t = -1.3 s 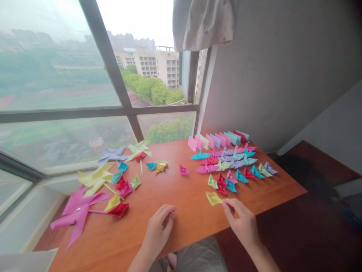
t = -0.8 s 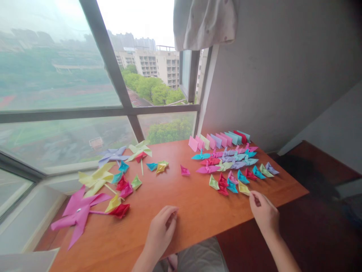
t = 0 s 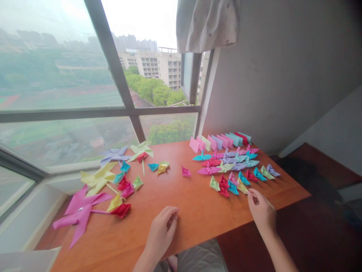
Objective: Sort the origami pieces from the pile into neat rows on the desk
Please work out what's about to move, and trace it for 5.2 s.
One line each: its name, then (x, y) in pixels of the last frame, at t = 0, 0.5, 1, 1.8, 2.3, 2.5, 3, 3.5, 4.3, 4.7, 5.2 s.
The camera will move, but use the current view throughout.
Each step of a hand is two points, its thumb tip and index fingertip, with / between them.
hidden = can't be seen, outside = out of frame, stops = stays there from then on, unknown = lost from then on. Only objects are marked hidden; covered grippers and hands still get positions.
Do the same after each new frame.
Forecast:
red paper boat: (122, 211) (122, 211) (123, 211) (190, 210) (258, 186) (255, 189) (252, 186) stops
yellow paper boat: (115, 202) (115, 202) (115, 202) (115, 202) (115, 202) (115, 202) (115, 202) (115, 202) (115, 202) (115, 206) (176, 214)
left hand: (176, 217)/(180, 215) (143, 213)/(145, 208) (114, 217)/(113, 216) (172, 220)/(175, 220) (166, 218)/(170, 214) (166, 219)/(170, 215) (166, 219)/(170, 215) (165, 217)/(169, 213) (107, 213)/(104, 209) (104, 217)/(104, 213) (163, 218)/(168, 216)
right hand: (249, 194)/(250, 191) (217, 207)/(212, 204) (209, 210)/(204, 208) (202, 214)/(198, 214) (266, 195)/(267, 194) (263, 195)/(263, 194) (257, 190)/(257, 190) (253, 192)/(253, 189) (206, 205)/(202, 205) (206, 207)/(202, 207) (196, 213)/(192, 208)

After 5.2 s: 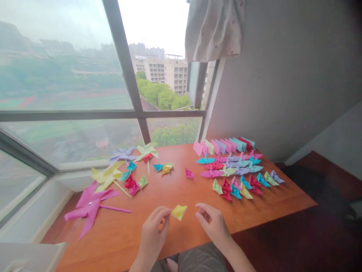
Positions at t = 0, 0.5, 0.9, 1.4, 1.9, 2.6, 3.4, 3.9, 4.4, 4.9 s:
yellow paper boat: (179, 212) (189, 216) (255, 187) (267, 191) stops
magenta paper boat: (134, 190) (134, 190) (134, 190) (134, 190) (134, 190) (132, 187) (163, 205) (186, 212) (278, 190) (274, 189)
left hand: (167, 215)/(171, 214) (177, 219)/(182, 219) (167, 212)/(170, 212) (168, 213)/(171, 212) (168, 213)/(171, 212) (143, 196)/(143, 192) (155, 209)/(159, 207) (174, 213)/(178, 208) (173, 213)/(177, 209) (174, 216)/(179, 212)
right hand: (199, 213)/(195, 209) (200, 214)/(196, 215) (263, 196)/(263, 194) (275, 198)/(275, 197) (271, 195)/(272, 193) (217, 203)/(212, 200) (200, 211)/(196, 207) (196, 213)/(192, 213) (285, 197)/(283, 194) (280, 193)/(279, 191)

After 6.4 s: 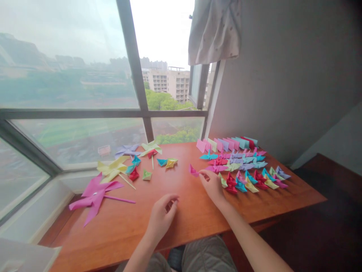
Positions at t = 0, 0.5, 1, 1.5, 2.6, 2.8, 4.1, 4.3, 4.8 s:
pink paper boat: (194, 172) (279, 173) (290, 182) stops
light green paper boat: (147, 175) (147, 175) (147, 175) (147, 175) (169, 182) (181, 191) (231, 198) stops
left hand: (177, 202)/(180, 200) (178, 204)/(181, 202) (178, 202)/(181, 202) (178, 203)/(181, 201) (162, 184)/(164, 181) (172, 191)/(175, 190) stops
right hand: (202, 174)/(199, 174) (288, 179)/(286, 178) (298, 188)/(296, 186) (293, 182)/(292, 178) (200, 190)/(197, 186) (197, 194)/(194, 189) (237, 204)/(234, 202) (237, 203)/(234, 203) (237, 202)/(235, 199)

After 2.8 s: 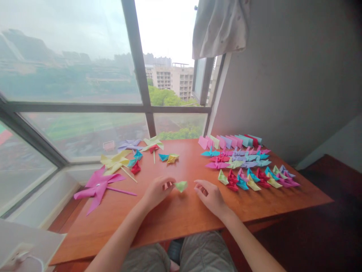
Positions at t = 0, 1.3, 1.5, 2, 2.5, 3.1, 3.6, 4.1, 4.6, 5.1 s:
light green paper boat: (181, 186) (231, 194) stops
yellow paper boat: (171, 159) (171, 159) (171, 159) (171, 159) (171, 159) (172, 159) (177, 169) (190, 184) (202, 187) (244, 194)
left hand: (172, 185)/(175, 185) (173, 187)/(177, 186) (173, 187)/(177, 187) (172, 188)/(177, 187) (165, 173)/(168, 170) (167, 165)/(169, 162) (170, 168)/(173, 167) (182, 181)/(187, 183) (174, 174)/(178, 172) (174, 174)/(178, 172)
right hand: (197, 189)/(194, 184) (237, 200)/(235, 199) (237, 200)/(234, 199) (237, 199)/(235, 196) (198, 193)/(194, 194) (196, 191)/(193, 194) (196, 190)/(193, 191) (198, 188)/(196, 180) (212, 194)/(209, 192) (250, 201)/(250, 199)

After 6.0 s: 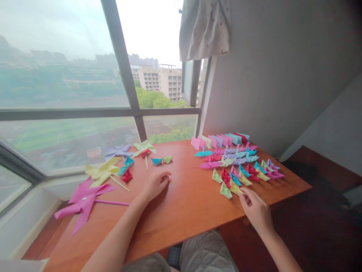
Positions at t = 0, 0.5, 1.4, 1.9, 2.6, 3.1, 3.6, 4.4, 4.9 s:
blue paper boat: (157, 161) (157, 161) (158, 163) (185, 187) (202, 185) (249, 189) (245, 187) stops
left hand: (168, 179)/(172, 177) (148, 167)/(150, 160) (154, 167)/(157, 168) (175, 186)/(178, 189) (173, 181)/(177, 181) (172, 181)/(176, 180) (172, 181)/(176, 180) (132, 168)/(131, 170) (127, 177)/(129, 178)
right hand: (242, 195)/(241, 191) (210, 199)/(205, 195) (193, 197)/(188, 194) (196, 189)/(194, 183) (212, 190)/(210, 189) (257, 195)/(257, 192) (251, 193)/(250, 190) (201, 193)/(196, 191) (200, 191)/(196, 189)

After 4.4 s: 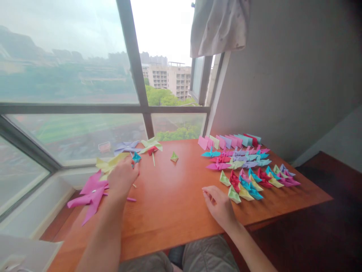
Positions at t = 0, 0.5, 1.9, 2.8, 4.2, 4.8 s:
red paper boat: (138, 172) (140, 172) (206, 187) (271, 190) (268, 193) (268, 193)
left hand: (139, 164)/(138, 166) (135, 172)/(136, 174) (178, 184)/(181, 183) (177, 183)/(180, 183) (176, 183)/(180, 184) (174, 180)/(177, 180)
right hand: (208, 195)/(202, 192) (207, 192)/(203, 190) (218, 195)/(214, 194) (282, 200)/(281, 196) (278, 199)/(276, 196) (226, 189)/(223, 188)

